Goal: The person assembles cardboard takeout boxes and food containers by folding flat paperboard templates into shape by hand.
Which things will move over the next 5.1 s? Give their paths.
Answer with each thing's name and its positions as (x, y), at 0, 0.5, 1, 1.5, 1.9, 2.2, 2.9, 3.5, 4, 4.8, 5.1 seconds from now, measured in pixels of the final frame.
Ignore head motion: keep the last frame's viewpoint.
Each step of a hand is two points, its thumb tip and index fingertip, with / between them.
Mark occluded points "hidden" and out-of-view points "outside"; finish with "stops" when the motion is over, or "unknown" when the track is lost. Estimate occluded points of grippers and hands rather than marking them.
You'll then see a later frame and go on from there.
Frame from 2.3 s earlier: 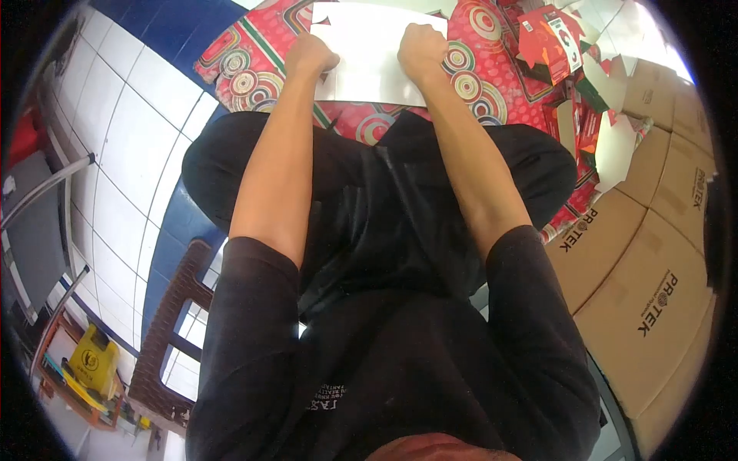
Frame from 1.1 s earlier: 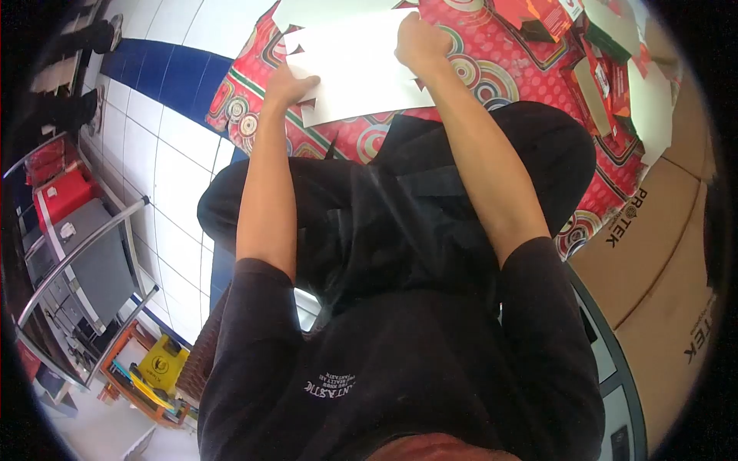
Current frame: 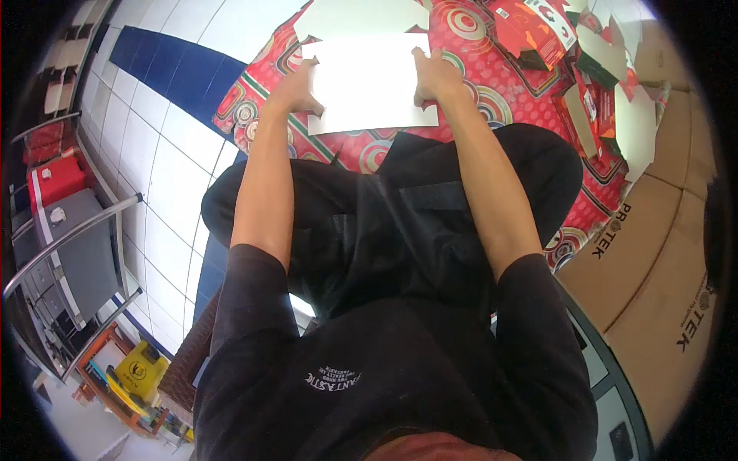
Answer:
stack of flat white box templates: (369, 71) (369, 71) (369, 70) (375, 73) (369, 78) (369, 68) (364, 56) (359, 57) (366, 57) (368, 73) (367, 77)
left hand: (319, 111)/(315, 63) (325, 97)/(305, 68) (333, 79)/(316, 75) (342, 68)/(341, 70) (342, 70)/(342, 71) (327, 90)/(316, 92) (338, 119)/(321, 121) (326, 113)/(311, 108) (332, 117)/(314, 114) (341, 134)/(322, 133) (307, 78)/(293, 86)
right hand: (424, 103)/(420, 53) (415, 79)/(429, 71) (413, 76)/(430, 70) (415, 77)/(424, 71) (396, 70)/(396, 69) (416, 72)/(425, 63) (414, 96)/(419, 83) (415, 91)/(414, 92) (404, 94)/(399, 95) (423, 106)/(423, 103) (423, 56)/(430, 51)

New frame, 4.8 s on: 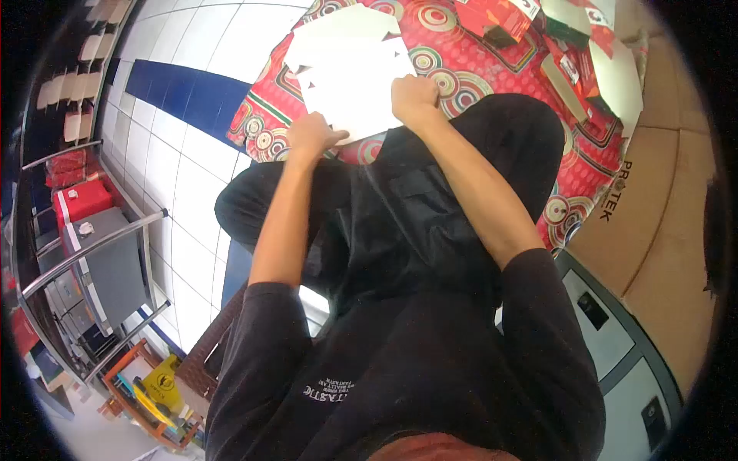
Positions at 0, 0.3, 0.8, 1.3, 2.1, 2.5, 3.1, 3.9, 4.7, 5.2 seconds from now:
stack of flat white box templates: (351, 76) (327, 75) (321, 58) (303, 74) (314, 61) (341, 46) (290, 77) (287, 62) stops
red and white takeout box: hidden hidden hidden hidden hidden hidden (342, 58) (342, 57) (347, 48) (337, 32)
left hand: (335, 133)/(319, 134) (302, 89)/(292, 98) (314, 79)/(308, 87) (318, 79)/(305, 81) (316, 71)/(310, 69) (314, 75)/(305, 77) (338, 107)/(335, 90) (356, 102)/(350, 89) (345, 76)/(344, 77) (316, 47)/(317, 43)
right hand: (403, 97)/(404, 95) (398, 54)/(405, 48) (385, 50)/(400, 51) (388, 52)/(399, 47) (383, 48)/(387, 46) (375, 30)/(372, 27) outside (380, 68)/(397, 55) (381, 47)/(400, 44) (375, 49)/(375, 44)

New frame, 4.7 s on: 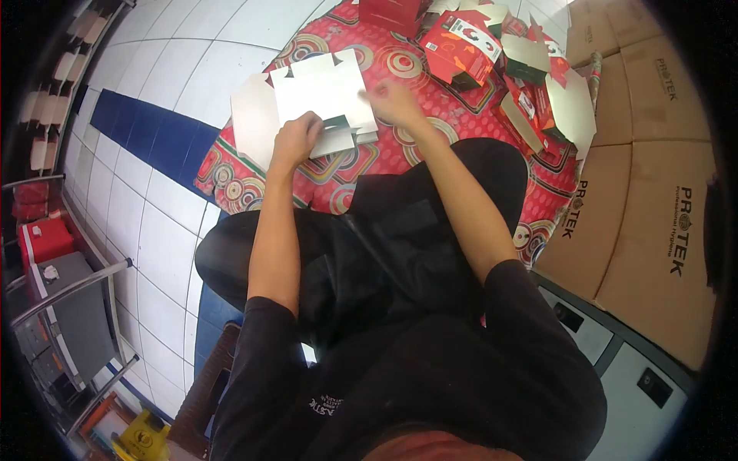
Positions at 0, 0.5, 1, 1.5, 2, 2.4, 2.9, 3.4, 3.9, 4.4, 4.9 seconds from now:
red and white takeout box: (323, 97) (320, 81) (305, 83) (302, 81) (290, 83) (252, 70) (248, 121) (251, 100) (265, 76) (318, 109) (315, 134)
left hand: (320, 125)/(319, 126) (299, 96)/(299, 92) (304, 111)/(306, 105) (307, 104)/(312, 94) (315, 111)/(321, 99) (298, 87)/(286, 80) (314, 95)/(303, 81) (321, 94)/(309, 79) (321, 113)/(328, 104) (347, 165)/(358, 149) (340, 197)/(352, 177)
right hand: (358, 97)/(373, 93) (357, 101)/(355, 95) (336, 105)/(333, 97) (332, 99)/(331, 90) (330, 112)/(327, 108) (307, 122)/(320, 70) (331, 101)/(326, 85) (328, 104)/(327, 88) (448, 57)/(427, 63) (366, 106)/(367, 86) (355, 131)/(350, 110)

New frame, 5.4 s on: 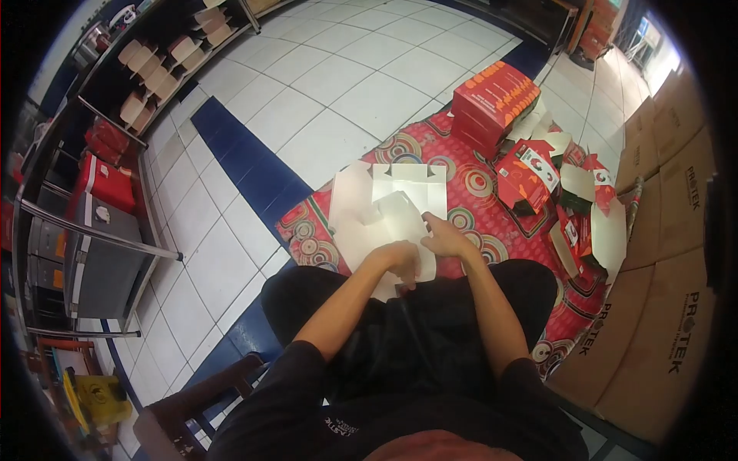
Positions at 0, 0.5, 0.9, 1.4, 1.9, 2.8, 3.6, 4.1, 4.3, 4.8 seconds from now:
red and white takeout box: (387, 235) (393, 225) (375, 203) (357, 188) (359, 180) (362, 198) (369, 178) (394, 201) (397, 196) (397, 195)
left hand: (409, 290)/(412, 275) (411, 285)/(419, 262) (374, 178)/(386, 179) (397, 188)/(393, 185) (407, 195)/(392, 183) (397, 189)/(398, 181) (408, 200)/(402, 190) (404, 225)/(405, 211) (401, 220)/(405, 208) (395, 207)/(393, 195)
right hand: (423, 240)/(422, 219) (426, 234)/(422, 212) (420, 216)/(413, 192) (430, 194)/(438, 181) (427, 196)/(429, 191) (424, 208)/(417, 192) (430, 201)/(426, 189) (431, 207)/(422, 194) (433, 205)/(427, 195) (424, 209)/(421, 196)

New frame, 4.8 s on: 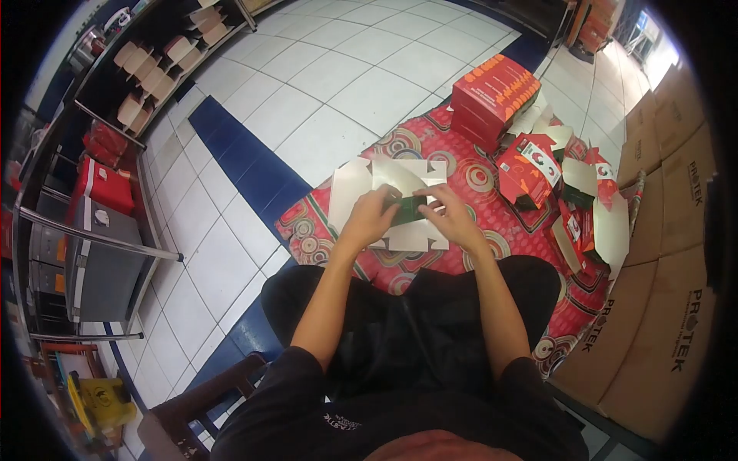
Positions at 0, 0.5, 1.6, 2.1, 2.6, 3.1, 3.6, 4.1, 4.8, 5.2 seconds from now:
red and white takeout box: (397, 191) (398, 187) (389, 193) (518, 113) (594, 213) (557, 254) stops
red and white takeout box: hidden hidden hidden (404, 205) (405, 205) (406, 199) (405, 190) (398, 206) (390, 193) (403, 184)
left hand: (395, 204)/(393, 192) (395, 205)/(396, 193) (387, 211)/(391, 202) (397, 224)/(394, 196) (403, 255)/(413, 226) (405, 220)/(402, 218) (401, 202)/(401, 199) (405, 217)/(410, 211) (410, 217)/(419, 209) (419, 201)/(417, 194)
right hand: (424, 205)/(421, 193) (416, 208)/(417, 193) (401, 223)/(404, 202) (551, 168)/(556, 152) (577, 182)/(559, 161) (460, 190)/(464, 173) (446, 192)/(447, 185) (433, 213)/(433, 203) (425, 221)/(423, 211) (428, 199)/(447, 168)

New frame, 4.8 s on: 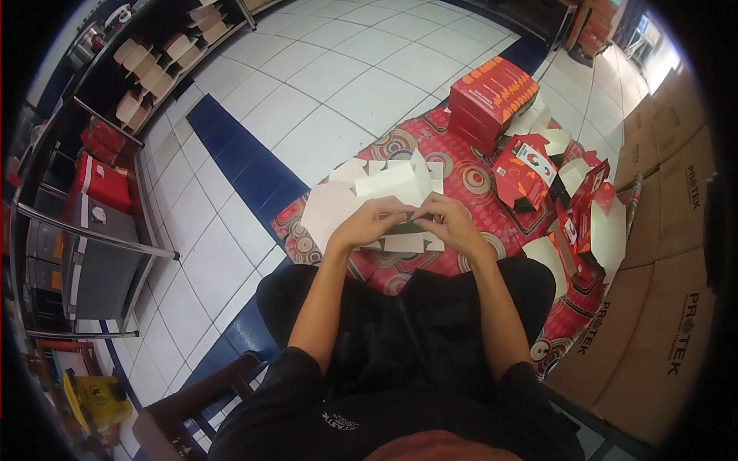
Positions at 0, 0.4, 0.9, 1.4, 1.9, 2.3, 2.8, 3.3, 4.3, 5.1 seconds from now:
red and white takeout box: (386, 194) (398, 185) (350, 185) (365, 197) (351, 198) (360, 198) (362, 179) (383, 188) (361, 200) (359, 185)
left hand: (406, 218)/(415, 210) (415, 202)/(413, 194) (408, 198)/(402, 197) (421, 213)/(423, 194) (409, 189)/(403, 187) (416, 201)/(413, 183) (398, 178)/(384, 165) (423, 228)/(408, 176) (400, 196)/(398, 187) (405, 200)/(405, 201)
right hand: (420, 222)/(418, 212) (424, 200)/(443, 169) (421, 197)/(424, 185) (423, 202)/(426, 187) (411, 210)/(410, 200) (422, 204)/(424, 195) (405, 218)/(419, 179) (440, 196)/(441, 169) (418, 205)/(419, 184) (414, 209)/(417, 196)

